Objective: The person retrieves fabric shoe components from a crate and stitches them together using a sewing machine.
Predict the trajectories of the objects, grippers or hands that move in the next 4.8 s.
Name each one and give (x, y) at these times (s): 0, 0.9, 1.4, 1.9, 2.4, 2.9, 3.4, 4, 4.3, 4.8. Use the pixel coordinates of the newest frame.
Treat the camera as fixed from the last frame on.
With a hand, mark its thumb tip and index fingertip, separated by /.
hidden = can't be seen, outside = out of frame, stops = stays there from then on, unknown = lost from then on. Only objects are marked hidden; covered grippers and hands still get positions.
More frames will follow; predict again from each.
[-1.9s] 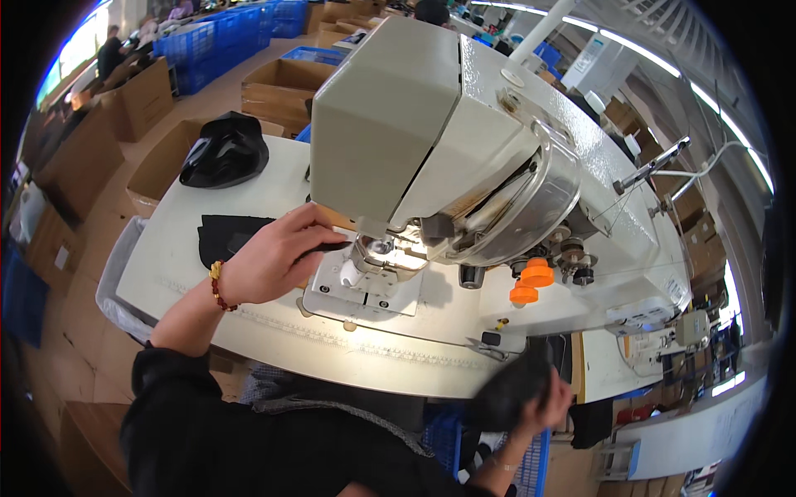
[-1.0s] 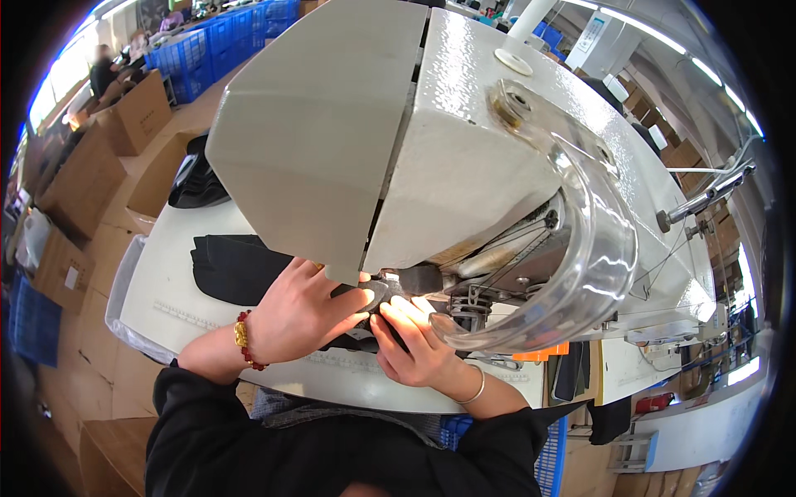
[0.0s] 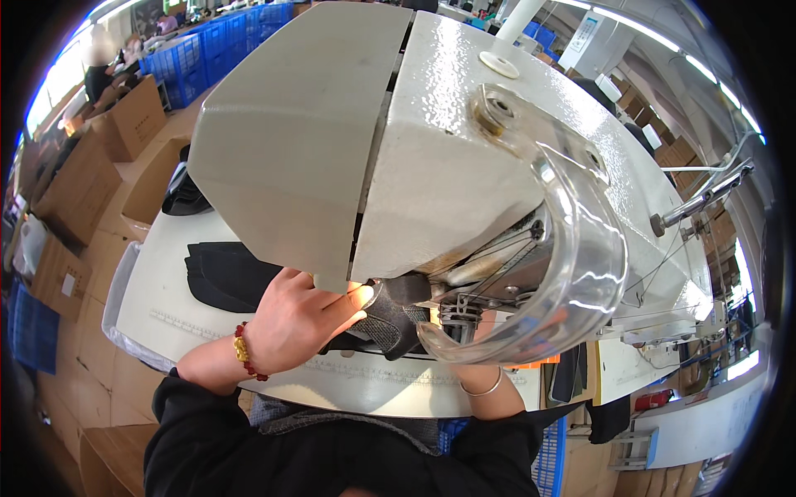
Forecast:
black shoe upper: (388, 326) (373, 322) (343, 330) (350, 331) (379, 339) (385, 331) (382, 335) (387, 334) (388, 329) (389, 320)
black curved fabric panel: (366, 298) (368, 293) (345, 300) (345, 294) (354, 306) (334, 349) (327, 361) (331, 361) (335, 356) (338, 338)
left hand: (354, 319)/(368, 295) (351, 316)/(359, 299) (310, 320)/(347, 308) (322, 342)/(352, 315) (362, 329)/(370, 302) (323, 325)/(356, 304) (329, 352)/(356, 338) (334, 350)/(355, 340) (336, 338)/(358, 322) (352, 326)/(371, 304)
right hand: (465, 302)/(443, 295) (395, 326)/(387, 314) (387, 331)/(384, 319) (398, 321)/(387, 304) (375, 331)/(372, 336) (377, 326)/(375, 333) (374, 341)/(390, 354) (366, 358)/(377, 377) (376, 347)/(376, 336) (385, 328)/(380, 341)

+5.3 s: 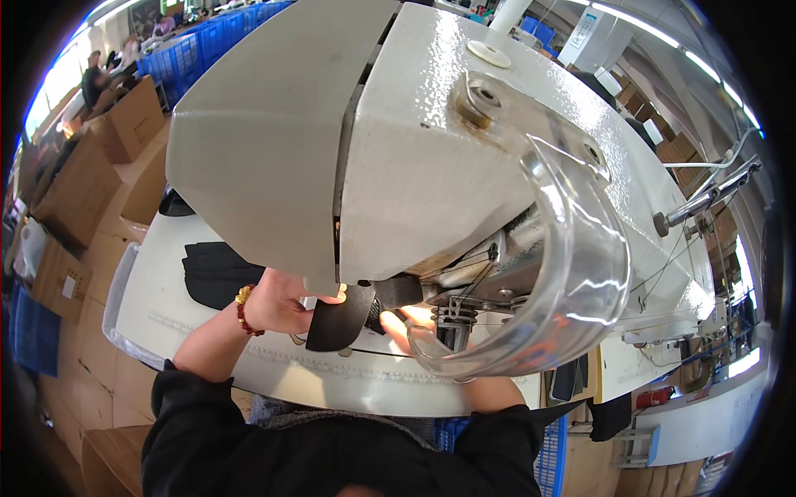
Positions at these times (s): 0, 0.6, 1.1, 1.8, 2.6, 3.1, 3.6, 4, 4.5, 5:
black shoe upper: (377, 316) (391, 313) (387, 328) (369, 341) (392, 335) (371, 296) (370, 287) (321, 238) (255, 167) hidden
black curved fabric panel: (340, 321) (348, 317) (355, 315) (359, 306) (369, 296) (363, 287) (308, 248) (264, 214) (214, 173) hidden
left hand: (341, 314)/(343, 297) (330, 297)/(346, 292) (339, 332)/(340, 313) (347, 323)/(340, 315) (353, 300)/(353, 289) (343, 290)/(345, 245) (358, 279)/(359, 244) (352, 274)/(358, 249) (246, 240)/(243, 206) (189, 206)/(193, 187)
right hand: (383, 335)/(384, 325) (395, 325)/(383, 304) (389, 347)/(405, 342) (393, 352)/(388, 336) (425, 322)/(417, 290) (392, 329)/(380, 318) (422, 306)/(420, 296) (413, 318)/(402, 308) (514, 340)/(503, 324) (564, 395)/(560, 389)

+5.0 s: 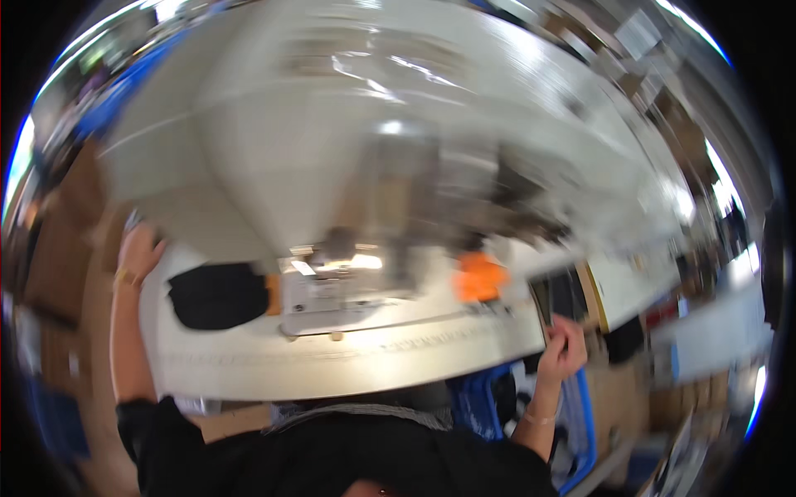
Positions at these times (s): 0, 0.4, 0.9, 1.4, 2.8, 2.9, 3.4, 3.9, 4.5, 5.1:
black shoe upper: hidden (498, 397) (487, 391) (511, 404) (346, 309) (346, 310) (353, 303) (347, 302) (361, 299) (349, 298)
black curved fabric panel: (220, 296) (220, 296) (220, 296) (220, 296) (329, 282) (329, 282) (333, 279) (334, 278) (333, 279) (339, 272)
left hand: (159, 244)/(158, 225) (143, 232)/(143, 197) (163, 247)/(152, 232) (191, 236)/(173, 187) (327, 313)/(326, 288) (327, 312)/(326, 288) (328, 309)/(328, 285) (324, 305)/(331, 279) (328, 304)/(329, 280) (329, 298)/(332, 276)
right hand: (563, 330)/(558, 324) (537, 406)/(532, 407) (488, 379)/(506, 378) (529, 389)/(533, 388) (364, 321)/(352, 306) (363, 322)/(351, 305) (375, 328)/(357, 296) (370, 309)/(357, 283) (392, 296)/(390, 277) (379, 306)/(367, 286)

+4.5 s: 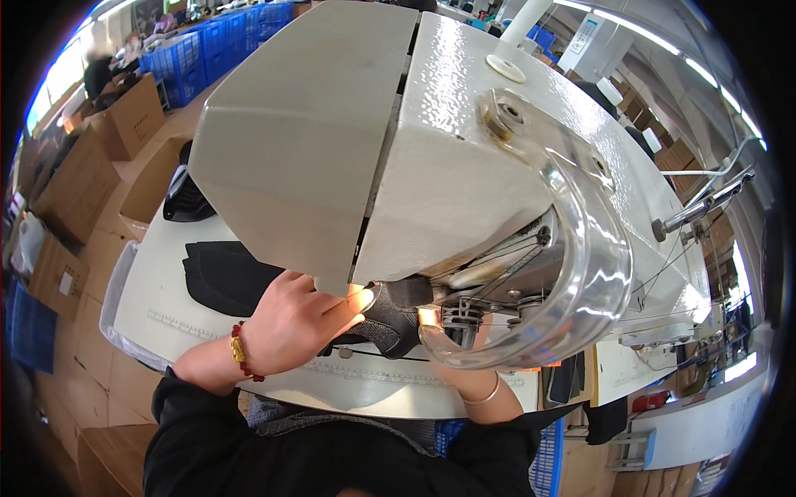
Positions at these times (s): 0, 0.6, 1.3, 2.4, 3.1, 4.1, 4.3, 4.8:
black shoe upper: (388, 326) (378, 321) (342, 328) (383, 340) (387, 333) (388, 330) (391, 328) (381, 328)
black curved fabric panel: (366, 298) (375, 293) (349, 297) (358, 303) (324, 359) (331, 371) (336, 357) (336, 339)
left hand: (354, 321)/(363, 299) (357, 316)/(367, 296) (310, 321)/(347, 313) (371, 326)/(377, 301) (316, 331)/(353, 326) (342, 342)/(360, 327) (346, 327)/(366, 311) (356, 296)/(366, 286)
right hand: (413, 328)/(418, 310) (398, 335)/(395, 314) (398, 336)/(385, 323) (378, 332)/(373, 330) (372, 342)/(379, 339) (377, 343)/(383, 350) (385, 335)/(388, 340) (389, 326)/(390, 340)

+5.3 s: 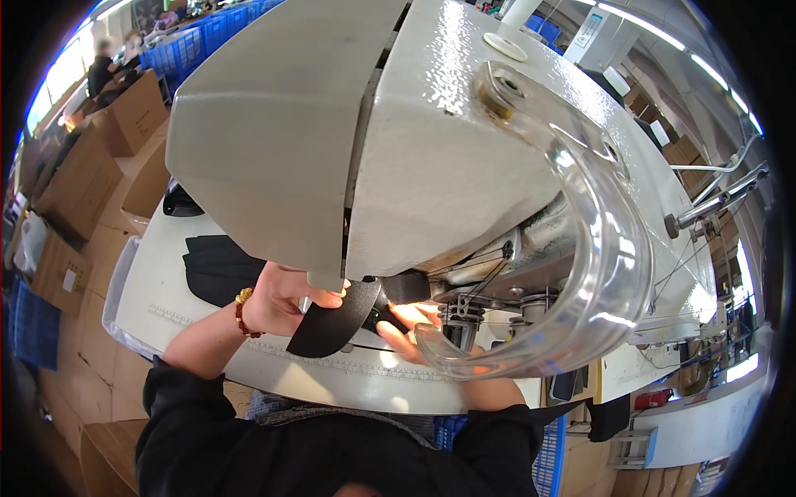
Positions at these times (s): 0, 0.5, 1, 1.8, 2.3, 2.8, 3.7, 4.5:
black shoe upper: (383, 317) (380, 320) (386, 311) (379, 339) (366, 340) (367, 334) (385, 336) (379, 299)
black curved fabric panel: (333, 323) (346, 320) (353, 314) (360, 306) (360, 306) (364, 299) (367, 294) (367, 289)
left hand: (337, 322)/(336, 307) (342, 306)/(343, 298) (334, 288)/(340, 285) (333, 329)/(340, 326) (337, 312)/(341, 310) (347, 313)/(341, 306) (345, 290)/(352, 285) (357, 290)/(359, 251)
right hand: (385, 331)/(391, 336) (390, 329)/(386, 313) (395, 322)/(396, 307) (385, 370)/(419, 352) (370, 360)/(420, 344) (372, 349)/(416, 343) (415, 329)/(422, 318) (399, 333)/(395, 318)

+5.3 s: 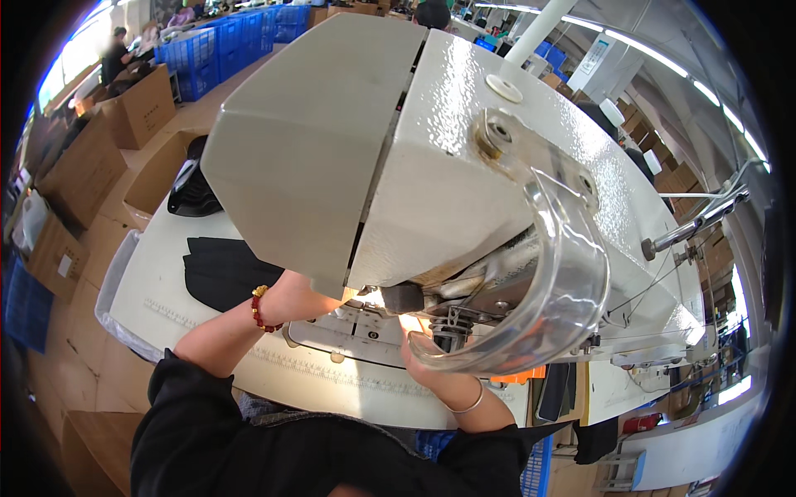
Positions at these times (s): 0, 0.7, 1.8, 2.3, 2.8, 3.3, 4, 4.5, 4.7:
black shoe upper: (369, 298) (259, 157) hidden hidden hidden hidden hidden hidden hidden
black curved fabric panel: (276, 223) (215, 159) hidden hidden hidden hidden hidden hidden hidden
black shoe upper: hidden hidden hidden hidden (451, 448) (446, 447) (535, 450) (351, 335) (364, 339)
black curved fabric panel: hidden (249, 279) (249, 279) (249, 279) (227, 257) (243, 255) (292, 276) (254, 270) (261, 270)
stack of black shoe uppers: (194, 183) (194, 183) (303, 118) hidden hidden hidden hidden hidden hidden
left hand: (353, 284)/(360, 265) (244, 242)/(244, 219) (278, 154)/(290, 127) (300, 190)/(297, 171) (240, 286)/(255, 255) (238, 278)/(251, 254) (295, 288)/(317, 264) (307, 315)/(330, 285) (335, 333)/(351, 310)
right hand: (407, 335)/(403, 318) (483, 343)/(475, 338) (537, 458)/(536, 463) (510, 456)/(514, 458) (452, 456)/(473, 450) (456, 444)/(477, 442) (556, 441)/(571, 433) (366, 339)/(353, 324) (370, 350)/(364, 329)

